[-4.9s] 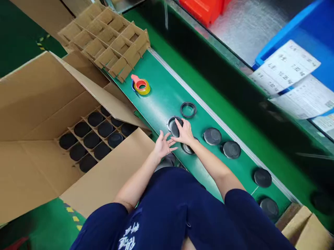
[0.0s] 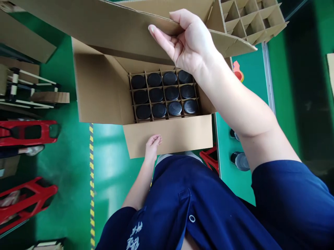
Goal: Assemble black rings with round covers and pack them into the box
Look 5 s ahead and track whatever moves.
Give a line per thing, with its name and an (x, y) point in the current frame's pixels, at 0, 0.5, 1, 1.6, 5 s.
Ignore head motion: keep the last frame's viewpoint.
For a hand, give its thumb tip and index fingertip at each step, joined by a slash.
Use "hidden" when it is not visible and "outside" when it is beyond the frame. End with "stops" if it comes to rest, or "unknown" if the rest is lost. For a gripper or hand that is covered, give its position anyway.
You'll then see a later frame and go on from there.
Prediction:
printed cardboard sheet: (130, 29) (153, 62) (159, 88) (158, 95) (159, 93)
cardboard divider grid: (250, 17) (250, 17) (250, 17) (250, 17) (151, 89)
left hand: (161, 137)/(160, 136) (161, 129)/(161, 129) (159, 127)/(162, 127) (158, 115)/(156, 108) (109, 82)/(109, 87)
right hand: (173, 15)/(163, 14) (162, 63)/(161, 63) (164, 113)/(166, 118) (173, 105)/(174, 97) (189, 97)/(191, 97)

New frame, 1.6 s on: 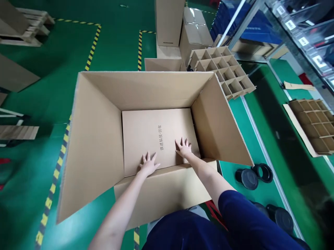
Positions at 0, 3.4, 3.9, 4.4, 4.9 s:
cardboard divider grid: (223, 69) (158, 140) (164, 139) (166, 138) (166, 138)
left hand: (160, 162)/(157, 153) (113, 140)/(111, 144) (133, 148)/(126, 144) (175, 179)/(176, 171) (244, 191)/(250, 177)
right hand: (177, 150)/(176, 140) (192, 141)/(194, 140) (194, 143)/(190, 144) (203, 201)/(198, 194) (245, 208)/(260, 198)

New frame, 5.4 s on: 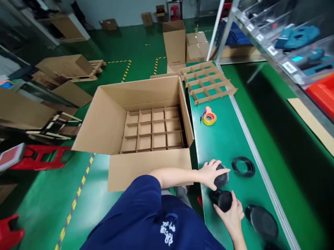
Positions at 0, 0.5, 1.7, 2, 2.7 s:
black ring with round cover: (221, 176) (131, 118) hidden hidden (142, 130)
black ring with round cover: (223, 200) (143, 128) hidden hidden (154, 127)
black ring with round cover: (262, 222) (262, 222) (262, 222) (262, 222) (255, 229)
black ring with round cover: outside outside outside outside (273, 249)
left hand: (215, 190)/(228, 169) (140, 126)/(133, 114) unknown
right hand: (217, 202)/(232, 190) (151, 140)/(154, 123) (156, 151)/(156, 149) (253, 214)/(269, 215) (260, 240)/(289, 247)

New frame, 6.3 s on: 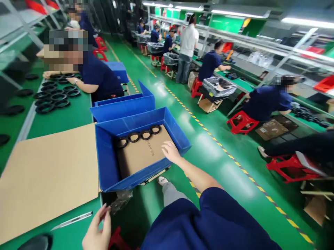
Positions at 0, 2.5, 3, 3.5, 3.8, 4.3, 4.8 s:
printed cardboard sheet: (145, 151) (145, 151) (145, 151) (149, 143) (147, 138) (62, 149) (40, 178)
right hand: (163, 149)/(161, 147) outside (125, 167)/(126, 164) (114, 169)/(117, 167) (125, 166)/(125, 164) (116, 143)/(109, 141) (126, 169)/(126, 171)

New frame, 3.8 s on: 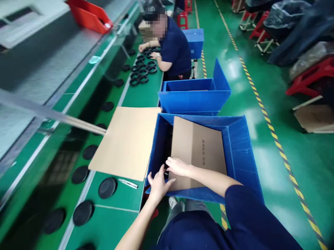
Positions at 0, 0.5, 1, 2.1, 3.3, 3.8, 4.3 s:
printed cardboard sheet: (198, 153) (121, 164) (117, 147) (124, 144) (124, 144) hidden hidden
blue plastic box with flaps: (202, 156) (202, 156) (202, 156) (195, 159) (195, 154) hidden hidden
left hand: (174, 180)/(167, 166) (91, 202)/(99, 190) (127, 168)/(131, 166) (176, 197)/(182, 179) (181, 214)/(180, 207) outside outside
right hand: (167, 170)/(168, 168) (166, 193)/(160, 189) (167, 200)/(167, 196) (189, 224)/(187, 200) (199, 187)/(201, 185) unknown

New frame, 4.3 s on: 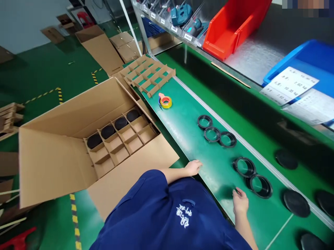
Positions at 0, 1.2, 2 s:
left hand: (202, 169)/(203, 166) (212, 174)/(210, 158) (208, 173)/(206, 156)

